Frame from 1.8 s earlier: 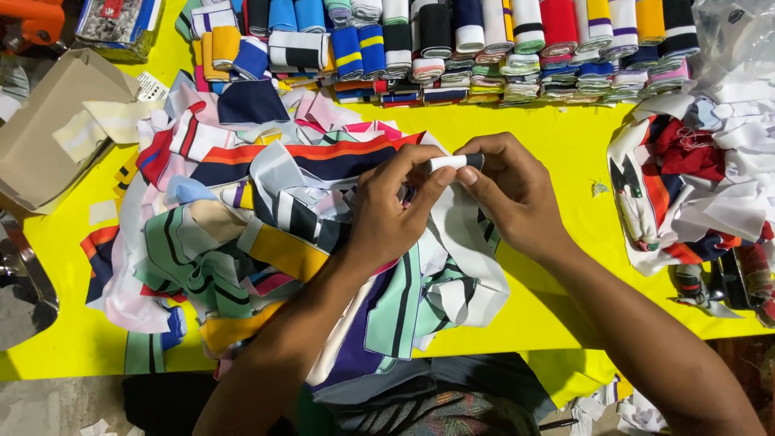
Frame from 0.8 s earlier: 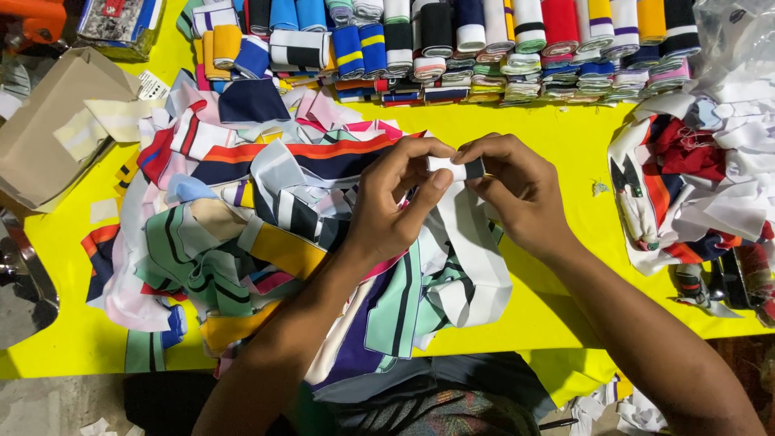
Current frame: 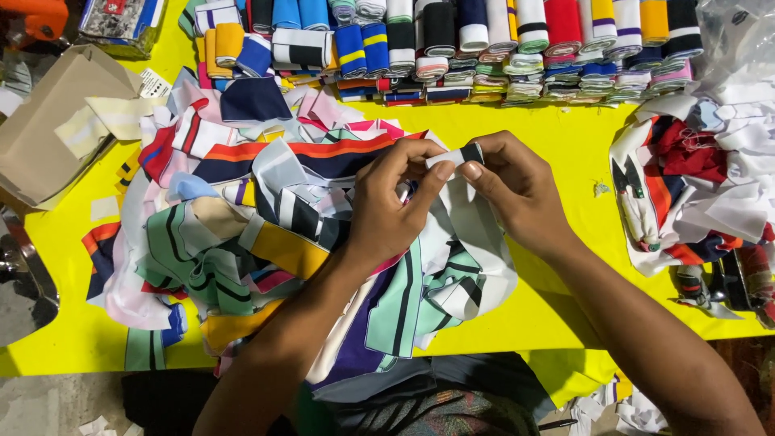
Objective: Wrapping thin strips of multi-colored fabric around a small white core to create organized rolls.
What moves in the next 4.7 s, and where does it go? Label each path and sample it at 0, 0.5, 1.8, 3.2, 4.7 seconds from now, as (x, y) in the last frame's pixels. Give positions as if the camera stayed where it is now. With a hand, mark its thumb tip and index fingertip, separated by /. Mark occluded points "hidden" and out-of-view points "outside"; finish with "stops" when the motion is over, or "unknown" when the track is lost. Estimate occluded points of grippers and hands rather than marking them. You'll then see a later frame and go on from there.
white fabric strip with dark green band: (455, 159) (458, 162) (455, 156) (460, 173) (460, 161)
left hand: (447, 168)/(443, 154) (453, 175)/(451, 159) (450, 173)/(449, 141) (456, 183)/(462, 183) (430, 171)/(435, 136)
right hand: (477, 167)/(464, 151) (475, 169)/(468, 149) (474, 166)/(465, 129) (481, 173)/(466, 178) (480, 179)/(473, 152)

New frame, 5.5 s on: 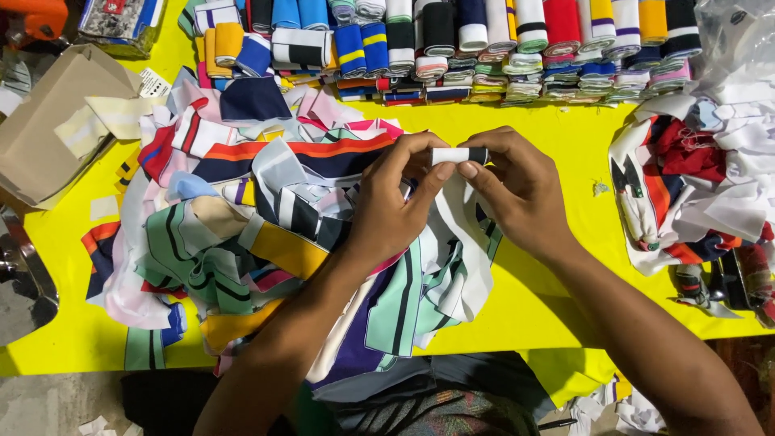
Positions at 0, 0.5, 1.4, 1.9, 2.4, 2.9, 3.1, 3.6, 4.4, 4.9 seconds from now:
white fabric strip with dark green band: (459, 155) (459, 160) (458, 157) (458, 159) (455, 160) (453, 164) (457, 159) (490, 124) (563, 91) (465, 159)
left hand: (450, 169)/(446, 146) (453, 174)/(451, 161) (449, 175)/(446, 149) (446, 174)/(444, 143) (447, 182)/(444, 140) (458, 190)/(446, 129) (450, 177)/(447, 150) (479, 213)/(445, 205) (464, 217)/(453, 147) (445, 175)/(447, 152)
right hand: (471, 168)/(465, 141) (473, 172)/(465, 154) (475, 170)/(463, 149) (475, 167)/(465, 141) (470, 169)/(463, 142) (468, 169)/(455, 149) (472, 168)/(463, 143) (503, 133)/(507, 106) (572, 108)/(588, 79) (474, 171)/(469, 147)

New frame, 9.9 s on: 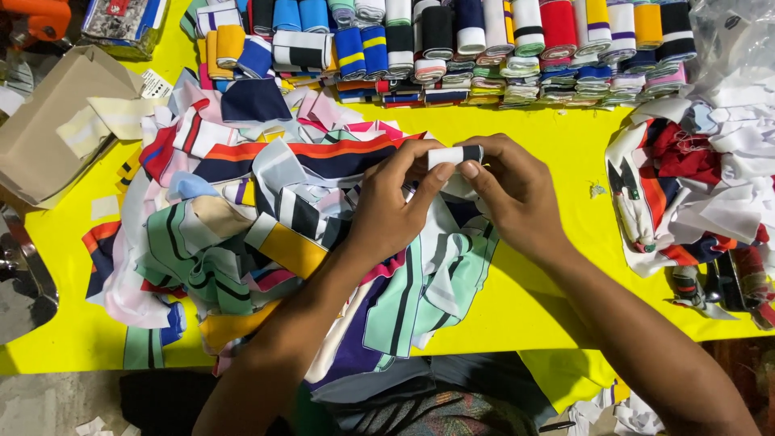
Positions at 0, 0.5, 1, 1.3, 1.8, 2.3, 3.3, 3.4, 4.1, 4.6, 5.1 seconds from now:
left hand: (446, 170)/(446, 150) (451, 169)/(449, 159) (459, 180)/(444, 129) (460, 189)/(442, 128) (451, 172)/(450, 154) (443, 170)/(447, 144) (446, 171)/(442, 154) (446, 171)/(441, 148) (452, 175)/(446, 159) (454, 177)/(449, 161) (449, 170)/(448, 147)
right hand: (472, 169)/(461, 140) (476, 164)/(465, 144) (469, 171)/(456, 153) (471, 171)/(456, 153) (477, 166)/(467, 142) (478, 169)/(470, 135) (470, 175)/(459, 150) (467, 176)/(455, 153) (470, 175)/(461, 155) (474, 174)/(464, 158) (472, 173)/(465, 139)

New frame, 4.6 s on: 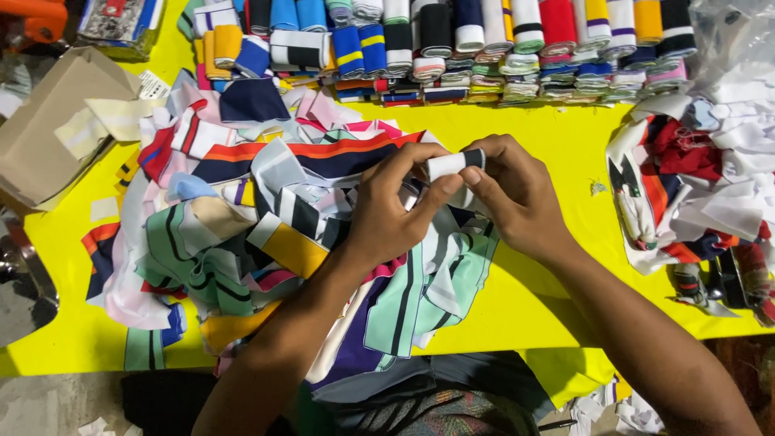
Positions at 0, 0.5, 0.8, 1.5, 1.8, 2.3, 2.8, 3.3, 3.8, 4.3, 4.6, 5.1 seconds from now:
left hand: (452, 175)/(447, 159) (446, 169)/(445, 145) (438, 171)/(437, 134) (447, 178)/(445, 130) (446, 179)/(446, 131) (447, 174)/(443, 156) (443, 175)/(442, 154) (445, 179)/(443, 140) (439, 168)/(433, 132) (439, 168)/(437, 148) (443, 170)/(442, 146) (439, 165)/(434, 137)
right hand: (472, 173)/(462, 156) (470, 171)/(463, 137) (471, 176)/(463, 150) (460, 179)/(448, 151) (460, 178)/(447, 151) (467, 178)/(455, 154) (468, 174)/(460, 149) (471, 175)/(461, 145) (463, 173)/(456, 141) (466, 172)/(458, 146) (468, 172)/(457, 143) (462, 178)/(451, 145)

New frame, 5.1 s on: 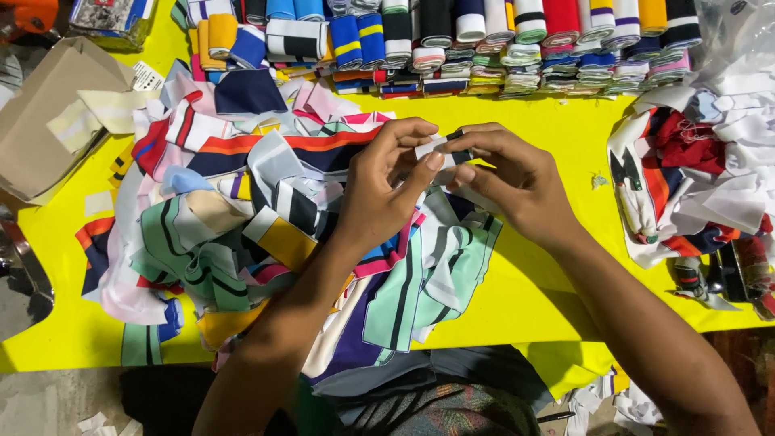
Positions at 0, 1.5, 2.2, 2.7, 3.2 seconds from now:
white fabric strip with dark green band: (443, 153) (395, 38) (398, 29) stops
white fabric strip with purple stripe: hidden (387, 200) (398, 197) (475, 171) (529, 126)
left hand: (438, 157)/(433, 129) (388, 69)/(392, 33) (384, 171)/(387, 165) (458, 168)/(459, 134) (458, 239)/(475, 226)

